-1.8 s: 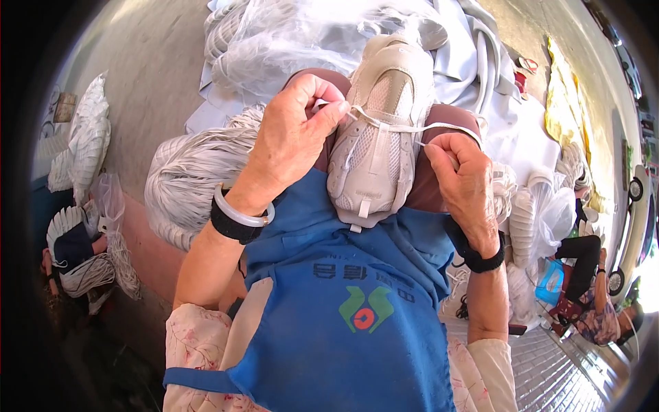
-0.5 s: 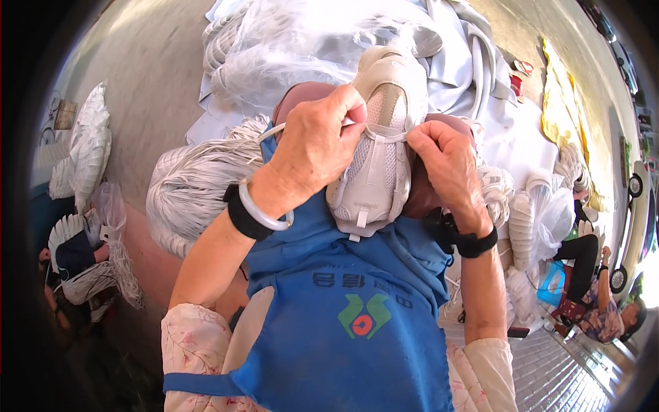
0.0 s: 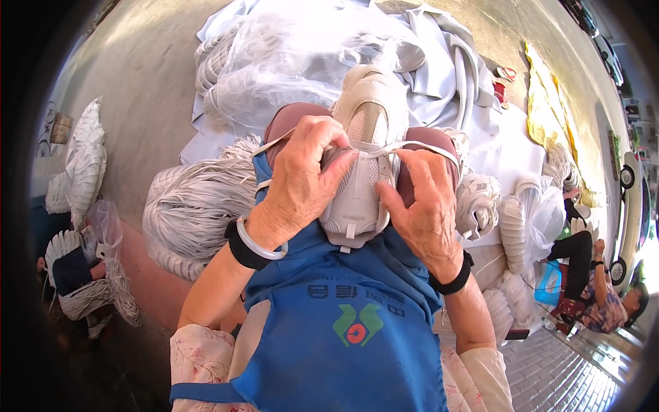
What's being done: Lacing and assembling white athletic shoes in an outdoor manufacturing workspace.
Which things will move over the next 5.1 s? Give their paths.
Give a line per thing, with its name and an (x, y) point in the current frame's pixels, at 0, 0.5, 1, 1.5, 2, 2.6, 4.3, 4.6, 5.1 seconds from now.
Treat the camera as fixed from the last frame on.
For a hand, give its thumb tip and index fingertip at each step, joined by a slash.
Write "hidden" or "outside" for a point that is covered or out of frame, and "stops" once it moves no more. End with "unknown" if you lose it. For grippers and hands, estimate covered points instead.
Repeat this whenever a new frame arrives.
white athletic shoe: (364, 157) (367, 156) (367, 153) (373, 148) (363, 150) (363, 151) (357, 152) (355, 156) (354, 148)
flat white shoelace: (371, 150) (378, 148) (374, 158) (378, 159) (371, 160) (356, 154) (351, 149) (348, 152) (344, 149)
left hand: (348, 153)/(342, 145) (369, 162)/(363, 154) (367, 174)/(365, 164) (370, 173)/(366, 166) (338, 179)/(335, 151) (334, 179)/(340, 138) (335, 161)/(346, 148) (337, 159)/(340, 141) (363, 223)/(347, 163)
right hand: (387, 182)/(401, 155) (396, 175)/(392, 148) (396, 184)/(389, 167) (387, 194)/(392, 169) (346, 237)/(340, 228) (356, 165)/(369, 158) (352, 167)/(360, 165) (356, 163)/(362, 163) (359, 168)/(355, 160)

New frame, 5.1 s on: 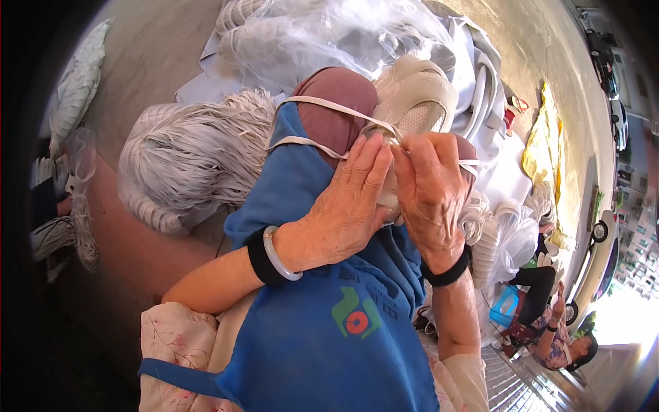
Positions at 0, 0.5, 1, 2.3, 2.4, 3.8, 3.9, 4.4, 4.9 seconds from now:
white athletic shoe: (402, 136) (407, 148) (404, 149) (418, 152) (418, 153) (415, 150) stops
flat white shoelace: (393, 134) (379, 116) (433, 192) (420, 211) (419, 213) (390, 207) (390, 225) (386, 215) (386, 213)
left hand: (378, 210)/(389, 148) (388, 202)/(385, 142) (417, 163)/(426, 196) (392, 141)/(401, 132) (393, 142)/(402, 134) (404, 208)/(400, 218) (390, 234)/(380, 237) (383, 232)/(373, 229) (379, 231)/(370, 227)
right hand: (401, 157)/(403, 148) (383, 130)/(390, 130) (478, 353)/(474, 352) (382, 352)/(384, 340) (380, 350)/(381, 339) (379, 324)/(378, 305) (428, 253)/(427, 240) (428, 162)/(432, 160) (444, 165)/(436, 169)

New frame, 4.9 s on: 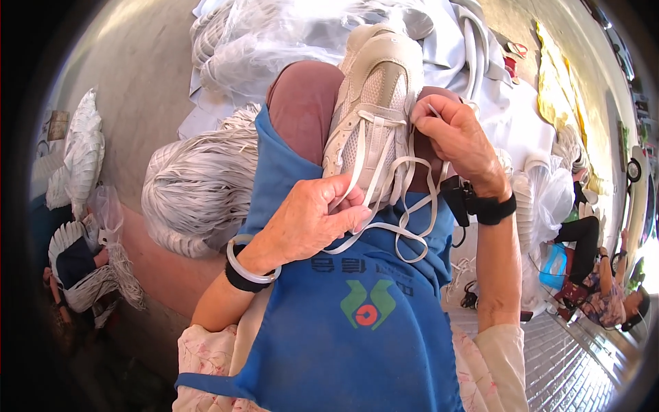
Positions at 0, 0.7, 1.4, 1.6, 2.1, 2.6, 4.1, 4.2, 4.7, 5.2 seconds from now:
flat white shoelace: (371, 191) (373, 186) (359, 182) (352, 170) (325, 109) (279, 118) hidden hidden outside (608, 123)
left hand: (368, 211)/(359, 209) (368, 215)/(358, 209) (347, 219)/(338, 218) (291, 149)/(306, 168) (138, 121)/(120, 163) unknown
right hand: (422, 122)/(414, 129) (407, 125)/(407, 120) (416, 124)/(410, 132) (479, 125)/(462, 134) (482, 162)/(465, 167) (427, 180)/(423, 167) (375, 79)/(346, 84) (370, 76)/(345, 86) unknown

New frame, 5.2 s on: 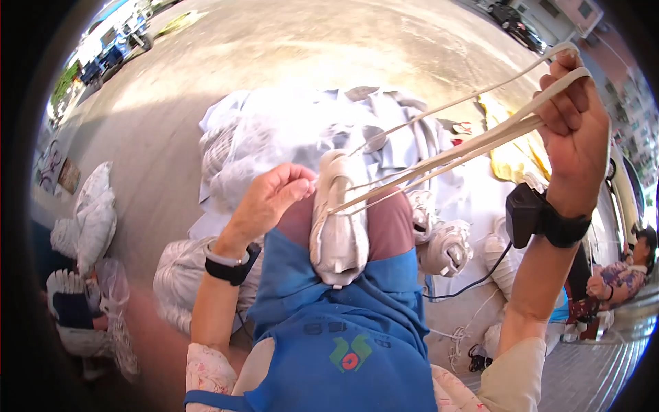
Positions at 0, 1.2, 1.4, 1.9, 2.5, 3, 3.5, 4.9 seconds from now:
flat white shoelace: (453, 154) (555, 211) (578, 204) hidden hidden hidden hidden hidden
left hand: (306, 185)/(314, 182) (374, 206)/(371, 206) (381, 206)/(377, 212) (631, 184)/(564, 193) unknown
right hand: (574, 64)/(556, 54) (658, 194)/(657, 185) unknown

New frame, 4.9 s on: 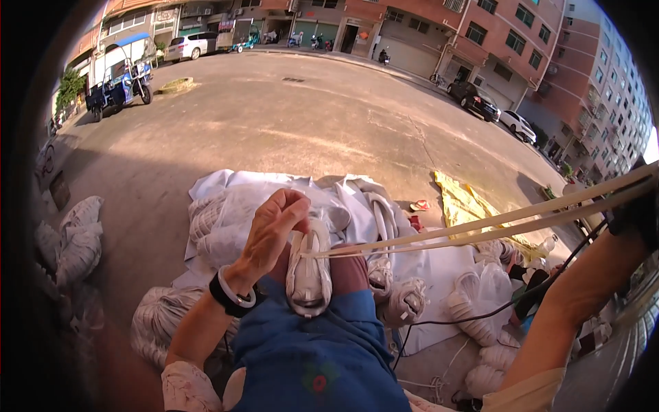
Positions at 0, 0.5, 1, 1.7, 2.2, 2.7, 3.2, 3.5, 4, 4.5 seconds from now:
flat white shoelace: hidden (417, 285) (365, 335) (324, 277) (313, 275) (312, 273) (313, 278) (314, 279) (311, 271) (311, 274)
left hand: (299, 207)/(304, 208) (325, 251)/(318, 265) (313, 275)/(316, 276) (353, 300)/(351, 326) (298, 289)/(303, 317) (152, 291)/(158, 293) (74, 300)/(78, 291) (234, 270)/(234, 269) (282, 275)/(279, 273) (292, 316)/(289, 308)

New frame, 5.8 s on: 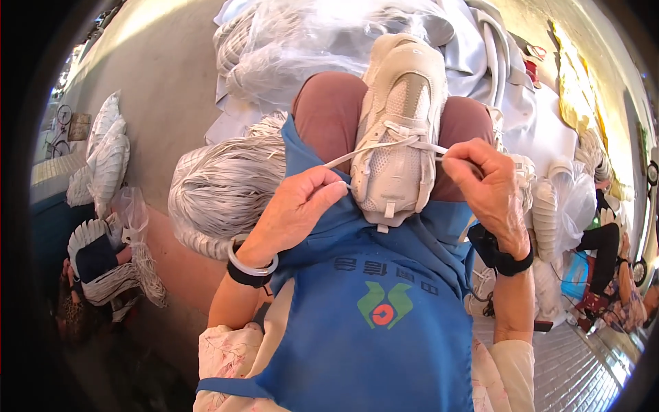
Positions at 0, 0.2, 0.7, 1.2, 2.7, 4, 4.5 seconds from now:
flat white shoelace: (404, 142) (399, 138) (398, 138) (398, 137) (396, 134) (393, 130) (399, 128)
left hand: (338, 184)/(341, 188) (332, 180)/(338, 185) (349, 139)/(354, 136) (354, 131)/(354, 124) (357, 152)/(365, 111) (368, 153)/(366, 127) (370, 152)/(370, 123)
right hand: (450, 158)/(450, 157) (440, 161)/(441, 160) (439, 143)/(438, 142) (435, 144)/(435, 148) (428, 161)/(431, 146) (423, 162)/(419, 143) (395, 180)/(388, 165)

